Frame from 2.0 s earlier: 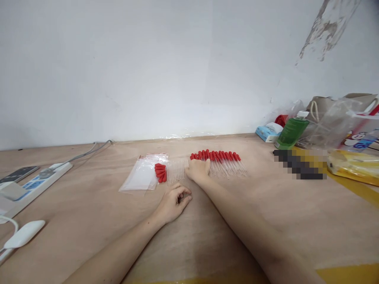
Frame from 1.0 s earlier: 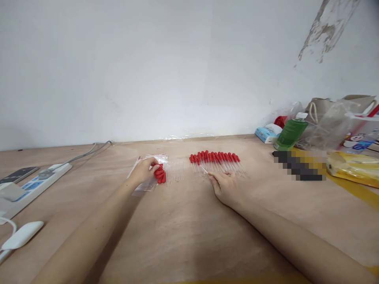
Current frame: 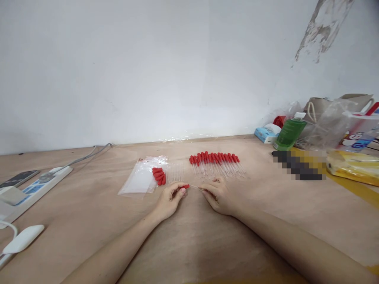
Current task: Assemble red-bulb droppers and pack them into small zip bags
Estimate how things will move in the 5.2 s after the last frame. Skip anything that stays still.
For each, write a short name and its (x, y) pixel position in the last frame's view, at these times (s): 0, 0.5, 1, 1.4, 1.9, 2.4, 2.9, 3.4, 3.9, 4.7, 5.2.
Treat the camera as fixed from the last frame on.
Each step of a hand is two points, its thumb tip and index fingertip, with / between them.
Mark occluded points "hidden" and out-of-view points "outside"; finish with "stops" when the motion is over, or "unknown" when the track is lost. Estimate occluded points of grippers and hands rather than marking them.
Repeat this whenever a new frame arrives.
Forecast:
red rubber bulb: (185, 187) (184, 194) (186, 198) (192, 194) (197, 161) hidden hidden hidden hidden hidden hidden
clear glass dropper tube: (197, 187) (197, 194) (198, 197) (202, 194) hidden hidden hidden hidden hidden hidden hidden
red rubber bulb: hidden hidden hidden hidden hidden hidden hidden (156, 171) (159, 166) (183, 186) (181, 191)
clear glass dropper tube: hidden hidden hidden hidden hidden hidden hidden (204, 180) (203, 182) (198, 186) (195, 191)
left hand: (185, 189)/(189, 187) (189, 195)/(191, 195) (191, 200)/(193, 200) (189, 196)/(189, 183) (190, 201)/(192, 199) (190, 200)/(192, 198) (169, 177)/(169, 179) (155, 173)/(161, 171) (155, 165)/(157, 159) (186, 189)/(185, 184) (186, 191)/(188, 191)
right hand: (205, 192)/(199, 190) (204, 193)/(198, 194) (202, 196)/(201, 201) (206, 192)/(206, 197) (196, 164)/(199, 169) (188, 168)/(190, 170) (185, 169)/(186, 170) (207, 185)/(205, 185) (207, 187)/(205, 187) (205, 190)/(203, 191) (204, 194)/(199, 194)

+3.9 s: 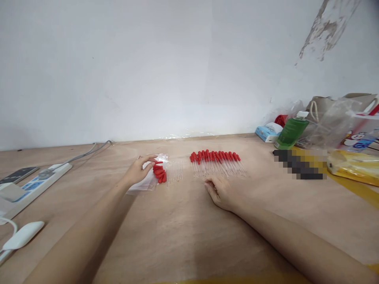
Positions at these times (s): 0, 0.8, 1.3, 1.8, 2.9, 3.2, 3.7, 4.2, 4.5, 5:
red rubber bulb: (159, 164) (183, 185) (181, 189) (185, 194) (199, 167) (205, 157) hidden hidden hidden hidden
clear glass dropper tube: (203, 181) (199, 185) (195, 189) (198, 191) (206, 175) (209, 164) hidden hidden hidden hidden
red rubber bulb: hidden hidden hidden hidden hidden hidden hidden (156, 170) (157, 168) (173, 171)
left hand: (155, 162)/(158, 157) (186, 187)/(185, 182) (187, 190)/(188, 189) (190, 197)/(191, 194) (185, 194)/(185, 182) (186, 195)/(187, 193) (186, 195)/(188, 194) (161, 170)/(160, 169) (159, 170)/(159, 173) (171, 174)/(171, 170)
right hand: (208, 185)/(205, 185) (205, 189)/(203, 189) (204, 192)/(200, 193) (206, 191)/(201, 193) (209, 177)/(210, 183) (208, 159)/(212, 166) (195, 166)/(198, 171) (179, 169)/(185, 173) (182, 168)/(185, 173) (202, 175)/(198, 173)

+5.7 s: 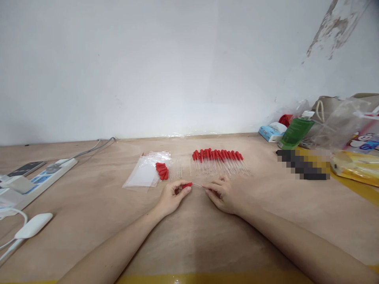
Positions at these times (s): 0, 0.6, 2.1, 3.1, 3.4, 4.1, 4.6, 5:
red rubber bulb: (187, 185) (189, 195) (190, 154) (187, 157) stops
clear glass dropper tube: (200, 186) (202, 194) (190, 164) (188, 168) stops
red rubber bulb: hidden hidden hidden (162, 172) (163, 173) (189, 183) (188, 186) (189, 192)
clear glass dropper tube: hidden hidden hidden (196, 162) (214, 176) (203, 184) (200, 187) (200, 192)
left hand: (191, 188)/(192, 185) (193, 197)/(195, 197) (160, 170)/(160, 165) (164, 172)/(165, 172) (162, 170)/(164, 170) (187, 187)/(187, 181) (190, 189)/(192, 183) (191, 194)/(196, 194)
right hand: (208, 190)/(201, 188) (209, 194)/(202, 193) (190, 163)/(193, 167) (200, 164)/(202, 167) (218, 179)/(219, 183) (212, 187)/(206, 186) (209, 191)/(203, 190) (209, 192)/(202, 192)

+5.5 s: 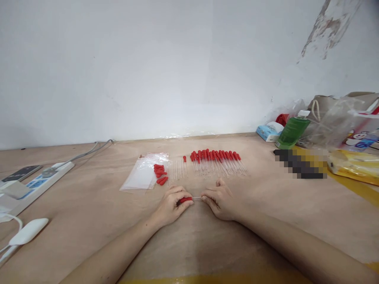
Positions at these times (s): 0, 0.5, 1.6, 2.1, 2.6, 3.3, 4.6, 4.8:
red rubber bulb: (186, 200) (186, 193) (187, 158) stops
clear glass dropper tube: (199, 198) (199, 196) (191, 166) (191, 168) stops
red rubber bulb: (163, 181) hidden (164, 178) (163, 178) (172, 181) (184, 191) (186, 199) (187, 188)
clear glass dropper tube: hidden hidden hidden hidden (200, 177) (197, 190) (198, 197) (199, 194)
left hand: (192, 200)/(194, 200) (188, 196)/(189, 188) (165, 179)/(164, 182) (163, 177)/(162, 178) (174, 182)/(177, 179) (189, 194)/(189, 190) (192, 199)/(195, 200) (182, 190)/(183, 180)
right hand: (205, 197)/(204, 202) (205, 197)/(202, 202) (184, 167)/(188, 170) (185, 168)/(187, 172) (209, 179)/(202, 177) (206, 193)/(204, 194) (202, 197)/(202, 205) (205, 195)/(201, 199)

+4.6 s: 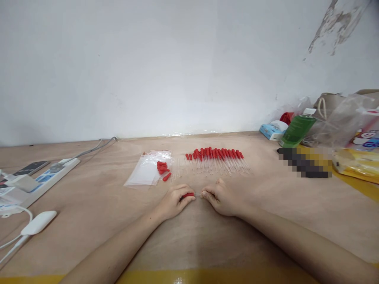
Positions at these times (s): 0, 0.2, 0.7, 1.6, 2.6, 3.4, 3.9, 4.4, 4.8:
red rubber bulb: (188, 195) (190, 185) (192, 154) hidden hidden hidden hidden hidden hidden
clear glass dropper tube: (200, 194) (202, 191) (196, 161) hidden hidden hidden hidden hidden hidden
red rubber bulb: (166, 177) (167, 176) (167, 175) (167, 173) (186, 188) (188, 196) (189, 193) (195, 159) (192, 157)
clear glass dropper tube: hidden hidden hidden hidden (199, 188) (201, 195) (200, 196) (199, 166) (196, 163)
left hand: (195, 196)/(197, 197) (184, 187)/(185, 177) (168, 178)/(168, 176) (168, 175)/(170, 172) (190, 191)/(191, 189) (195, 198)/(195, 199) (193, 195)/(194, 191) (166, 173)/(168, 171) (164, 173)/(167, 169)
right hand: (204, 194)/(205, 202) (207, 192)/(204, 196) (194, 161)/(197, 168) (188, 165)/(187, 167) (209, 191)/(205, 190) (208, 193)/(206, 196) (205, 197)/(208, 204) (198, 165)/(202, 172) (190, 161)/(196, 166)

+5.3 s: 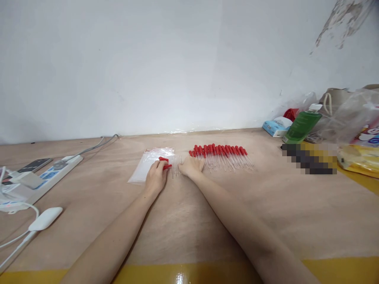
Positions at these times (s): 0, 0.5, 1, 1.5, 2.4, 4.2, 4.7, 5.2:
red rubber bulb: (168, 166) (169, 163) (192, 179) (190, 182) (194, 190) hidden hidden hidden
clear glass dropper tube: hidden (198, 162) (205, 179) (203, 184) (206, 189) hidden hidden hidden
red rubber bulb: hidden hidden (169, 170) (169, 170) (169, 170) (187, 186) (190, 182) (191, 184)
left hand: (167, 167)/(170, 166) (170, 167)/(171, 164) (191, 183)/(193, 178) (193, 183)/(195, 182) (199, 192)/(201, 191) (185, 188)/(193, 181) (192, 184)/(195, 182) (195, 187)/(196, 186)
right hand: (180, 162)/(184, 167) (201, 166)/(200, 167) (214, 184)/(208, 181) (210, 189)/(208, 189) (211, 188)/(211, 194) unknown

